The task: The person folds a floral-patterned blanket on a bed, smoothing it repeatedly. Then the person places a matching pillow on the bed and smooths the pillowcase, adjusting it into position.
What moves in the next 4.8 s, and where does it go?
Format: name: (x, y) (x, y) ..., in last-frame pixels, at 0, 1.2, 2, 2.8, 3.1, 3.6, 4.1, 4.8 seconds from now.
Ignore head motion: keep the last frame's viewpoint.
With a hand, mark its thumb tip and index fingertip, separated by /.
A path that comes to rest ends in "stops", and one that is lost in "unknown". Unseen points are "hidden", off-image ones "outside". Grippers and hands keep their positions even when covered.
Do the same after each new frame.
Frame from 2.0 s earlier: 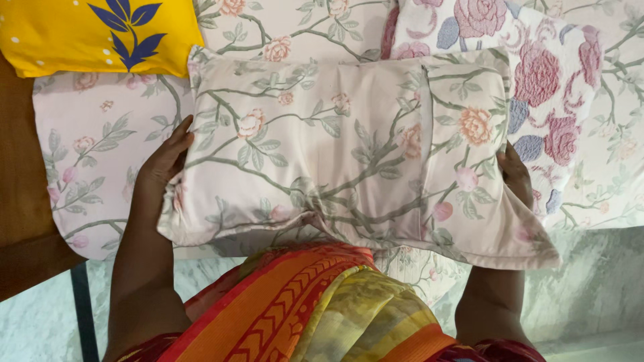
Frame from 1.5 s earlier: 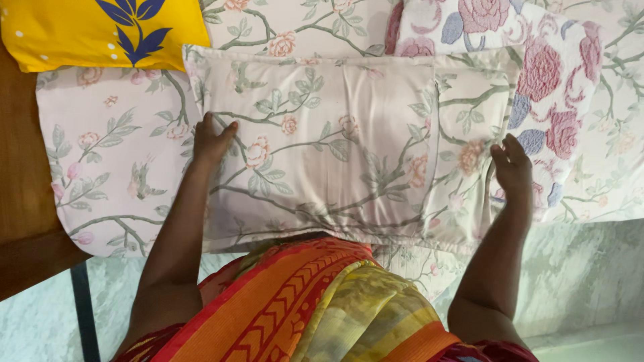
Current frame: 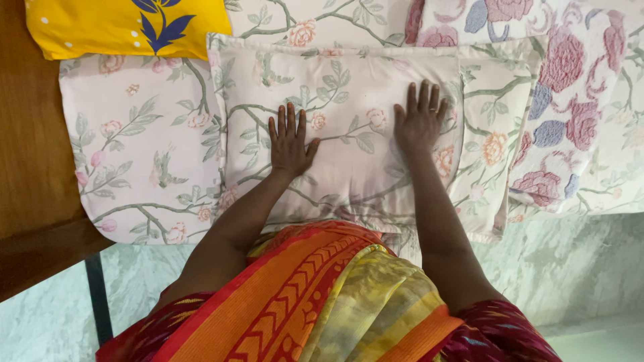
right hand: (397, 105)/(414, 84) (370, 170)/(387, 145) (452, 132)/(469, 105) (426, 109)/(430, 81) (467, 58)/(475, 40) (459, 60)/(473, 34) (405, 165)/(413, 136) (371, 153)/(374, 128)

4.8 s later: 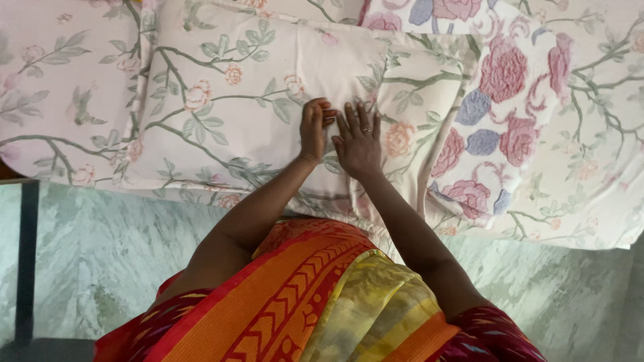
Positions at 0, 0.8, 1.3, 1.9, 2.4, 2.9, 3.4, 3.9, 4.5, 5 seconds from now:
left hand: (320, 109)/(324, 101) (233, 105)/(203, 77) (293, 91)/(276, 56) (279, 47)/(258, 16) (200, 24)/(170, 5) (213, 63)/(192, 37) (293, 104)/(279, 70) (226, 99)/(203, 74) (299, 138)/(286, 109) (311, 150)/(289, 122)
right hand: (338, 138)/(344, 114) (345, 145)/(358, 121) (342, 145)/(356, 123) (343, 148)/(357, 124) (348, 146)/(362, 126) (350, 142)/(365, 123) (347, 140)/(360, 119) stops

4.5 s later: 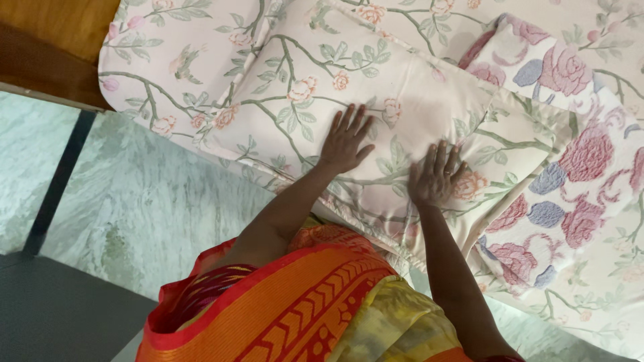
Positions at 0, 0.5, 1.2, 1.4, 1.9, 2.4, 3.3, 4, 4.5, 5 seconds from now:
left hand: (372, 147)/(370, 116) (378, 161)/(367, 129) (269, 131)/(245, 119) (266, 122)/(240, 115) (288, 120)/(270, 99) (360, 119)/(353, 88) (369, 112)/(366, 80) unknown
right hand: (414, 165)/(435, 145) (416, 162)/(437, 144) (415, 163)/(437, 145) (417, 163)/(437, 144) (415, 164)/(435, 145) (415, 167)/(435, 148) (417, 159)/(437, 143) (429, 124)/(456, 114) (430, 114)/(453, 103) (468, 125)/(491, 117)

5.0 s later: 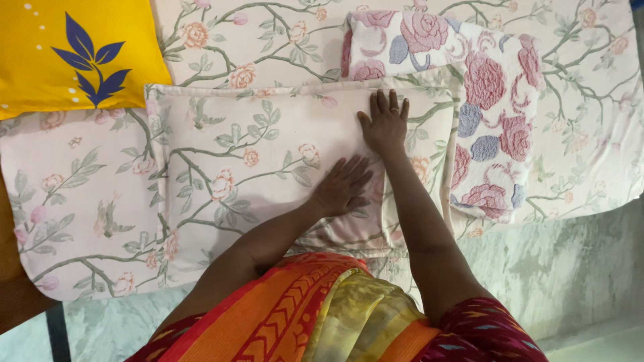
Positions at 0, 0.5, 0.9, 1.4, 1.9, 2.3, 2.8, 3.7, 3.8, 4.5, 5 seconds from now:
left hand: (368, 201)/(373, 168) (368, 204)/(374, 175) (383, 211)/(396, 187) (401, 198)/(406, 196) (391, 197)/(397, 188) (391, 198)/(396, 192) (392, 197)/(397, 178) (341, 151)/(324, 121) (323, 149)/(305, 120) (346, 153)/(339, 122) (286, 139)/(273, 113)
right hand: (361, 112)/(375, 93) (402, 118)/(413, 99) (416, 130)/(430, 111) (434, 163)/(449, 145) (403, 201)/(420, 180) (457, 204)/(477, 198) (429, 151)/(446, 131) (391, 157)/(401, 136) stops

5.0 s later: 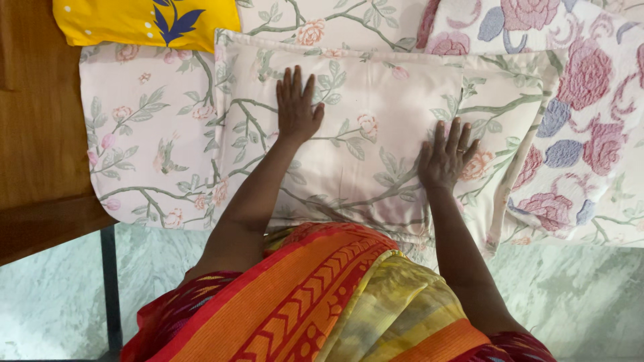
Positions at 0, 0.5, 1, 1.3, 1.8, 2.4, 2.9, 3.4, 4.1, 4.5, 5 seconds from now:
left hand: (321, 106)/(311, 76) (342, 115)/(354, 100) (399, 151)/(406, 119) (334, 114)/(322, 84) (396, 118)/(392, 84) (340, 101)/(323, 72) (316, 109)/(301, 82) (317, 106)/(301, 80) (314, 112)/(297, 87) (273, 98)/(252, 80) (271, 97)/(251, 79)
right hand: (426, 143)/(441, 122) (426, 143)/(440, 122) (428, 143)/(443, 123) (427, 144)/(442, 123) (428, 144)/(443, 124) (429, 140)/(446, 119) (373, 139)/(383, 116) (376, 138)/(388, 113) (377, 137)/(387, 114) (374, 140)/(380, 118) (436, 246)/(408, 235)

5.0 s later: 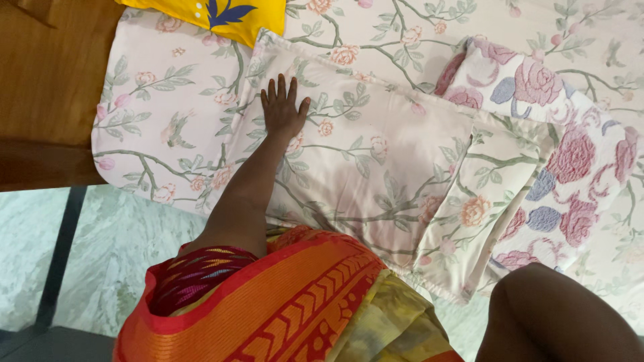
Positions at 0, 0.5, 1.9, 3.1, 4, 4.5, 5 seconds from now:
left hand: (308, 99)/(293, 78) (312, 102)/(295, 78) (306, 103)/(289, 79) (395, 147)/(393, 120) (427, 193)/(431, 161) (431, 187)/(425, 185) (421, 189)/(438, 172)
right hand: (461, 266)/(438, 250) (464, 275)/(457, 268) (424, 174)/(447, 160) (419, 149)/(435, 132) (452, 145)/(467, 129) (468, 151)/(478, 133) (446, 167)/(462, 146)

